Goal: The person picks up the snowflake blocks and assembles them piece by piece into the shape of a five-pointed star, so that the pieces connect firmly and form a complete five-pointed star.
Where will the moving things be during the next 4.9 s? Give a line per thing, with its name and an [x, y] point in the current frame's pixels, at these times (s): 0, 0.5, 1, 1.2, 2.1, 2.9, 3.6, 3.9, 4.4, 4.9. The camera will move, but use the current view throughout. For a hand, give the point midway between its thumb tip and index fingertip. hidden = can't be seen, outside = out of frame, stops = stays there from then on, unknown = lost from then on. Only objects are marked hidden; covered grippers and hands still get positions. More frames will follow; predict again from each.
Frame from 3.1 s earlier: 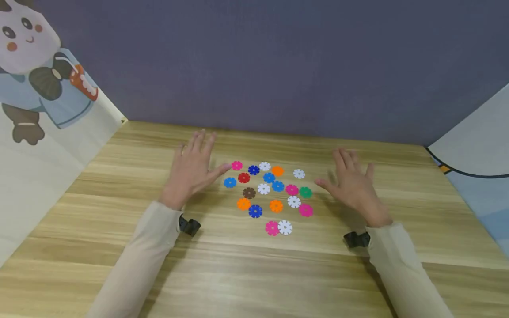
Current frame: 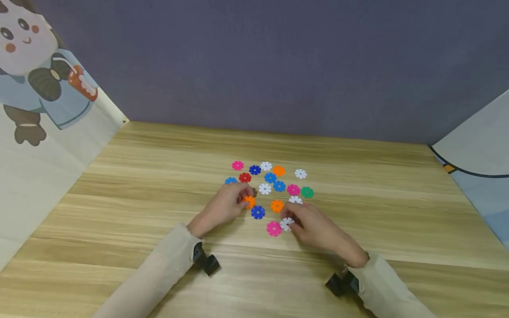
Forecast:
orange snowflake block: [250, 202] [258, 202] [263, 201] [264, 199] [266, 200] [256, 187] [258, 186] [259, 187] [266, 195] [269, 197]
white snowflake block: [287, 224] [281, 207] [276, 201] [277, 198] [276, 197] [264, 177] [259, 175] [258, 174] [269, 183] [273, 186]
pink snowflake block: [274, 229] [274, 229] [274, 229] [274, 229] [274, 229] [274, 229] [275, 229] [276, 220] [285, 193] [283, 193]
left hand: [252, 203] [260, 201] [264, 199] [265, 198] [266, 198] [256, 188] [258, 186] [258, 187] [265, 194] [269, 197]
right hand: [288, 224] [283, 209] [279, 203] [278, 202] [279, 200] [278, 217] [277, 231] [278, 221] [287, 194] [284, 197]

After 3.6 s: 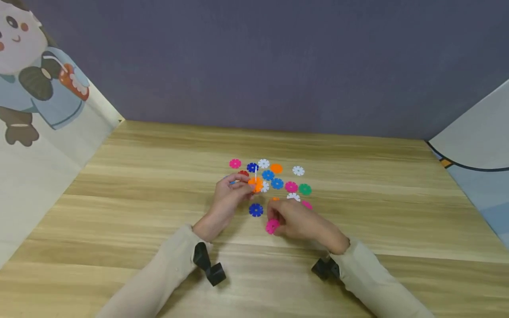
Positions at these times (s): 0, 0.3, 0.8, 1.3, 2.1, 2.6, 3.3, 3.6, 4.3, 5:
orange snowflake block: [255, 185] [256, 185] [263, 193] [266, 195] [268, 201] [261, 195] [227, 174] [219, 174] [214, 175] [211, 177]
white snowflake block: [256, 173] [255, 173] [266, 181] [270, 184] [271, 189] [266, 184] [229, 164] [219, 163] [215, 166] [208, 167]
pink snowflake block: [273, 226] [273, 218] [282, 191] [279, 191] [275, 191] [272, 191] [234, 168] [226, 166] [221, 169] [216, 168]
left hand: [255, 184] [255, 185] [262, 192] [266, 195] [267, 198] [261, 193] [226, 173] [217, 172] [211, 174] [212, 168]
right hand: [275, 229] [275, 218] [284, 192] [281, 195] [274, 198] [282, 192] [289, 192] [288, 193] [286, 195] [282, 199]

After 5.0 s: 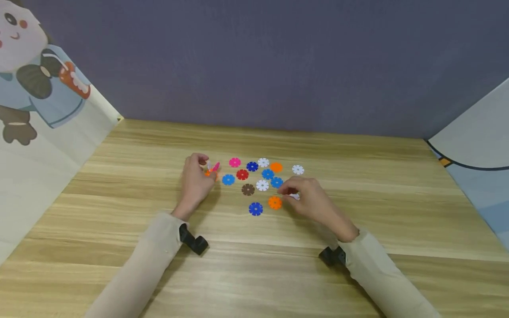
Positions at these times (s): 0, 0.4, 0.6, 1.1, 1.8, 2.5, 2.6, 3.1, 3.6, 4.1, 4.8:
dark blue snowflake block: [255, 208] [255, 208] [255, 208] [255, 208] [256, 200] [258, 201] [260, 202] [261, 205] [264, 202] stops
orange snowflake block: [275, 202] [275, 202] [275, 202] [273, 203] [272, 199] [271, 197] [271, 197] [270, 201] [271, 196] [270, 192] [267, 189]
left hand: [212, 167] [238, 178] [255, 193] [260, 212] [258, 199] [261, 198] [261, 199] stops
right hand: [282, 197] [279, 197] [279, 195] [275, 205] [274, 203] [272, 201] [272, 201] [272, 204] [273, 199] [289, 184] [296, 193]

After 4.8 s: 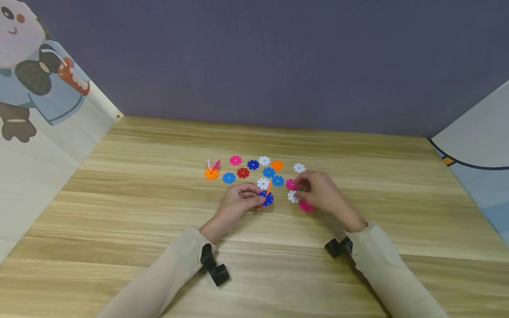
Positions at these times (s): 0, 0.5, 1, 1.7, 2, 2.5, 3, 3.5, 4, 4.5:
dark blue snowflake block: [266, 199] [266, 198] [266, 199] [265, 200] [264, 199] [267, 200] [268, 203] [267, 206] [267, 205] [254, 194]
orange snowflake block: [269, 188] [269, 188] [269, 188] [271, 190] [275, 197] [278, 201] [280, 206] [278, 209] [278, 209] [264, 196]
white snowflake block: [293, 196] [293, 197] [293, 200] [286, 191] [287, 185] [280, 193] [277, 197] [273, 201] [274, 200] [261, 188]
left hand: [266, 199] [266, 199] [266, 199] [267, 199] [269, 197] [270, 197] [271, 201] [270, 203] [270, 202] [256, 190]
right hand: [298, 192] [297, 199] [296, 199] [287, 192] [286, 187] [282, 193] [279, 198] [277, 203] [277, 201] [287, 188]

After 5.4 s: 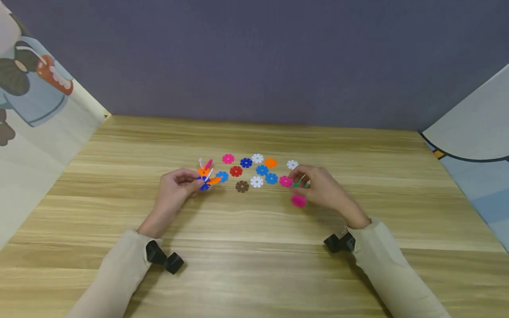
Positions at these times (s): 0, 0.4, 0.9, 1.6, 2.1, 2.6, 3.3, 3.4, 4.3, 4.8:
brown snowflake block: [242, 186] [242, 186] [242, 186] [242, 186] [242, 186] [243, 187] [256, 193] [258, 194] [264, 192] [265, 191]
pink snowflake block: [299, 201] [299, 201] [298, 201] [298, 202] [297, 201] [296, 200] [287, 190] [286, 189] [278, 188] [275, 186]
left hand: [203, 180] [199, 183] [196, 186] [193, 178] [239, 182] [247, 190] [257, 190] [260, 190] [265, 189] [266, 187]
right hand: [294, 186] [296, 193] [298, 199] [299, 200] [297, 200] [297, 202] [289, 193] [287, 192] [280, 192] [277, 190]

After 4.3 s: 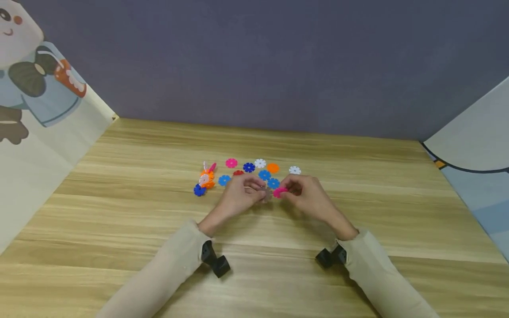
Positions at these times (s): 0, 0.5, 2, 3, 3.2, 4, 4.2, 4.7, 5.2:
pink snowflake block: [280, 191] [277, 190] [269, 181] [272, 181] [272, 180] [274, 182] [275, 183] [277, 185] [277, 187]
green snowflake block: [301, 188] [301, 188] [301, 188] [300, 193] [300, 193] [290, 191] [288, 191] [283, 192] [280, 194]
right hand: [282, 195] [279, 193] [299, 181] [303, 194] [303, 193] [291, 192] [288, 194] stops

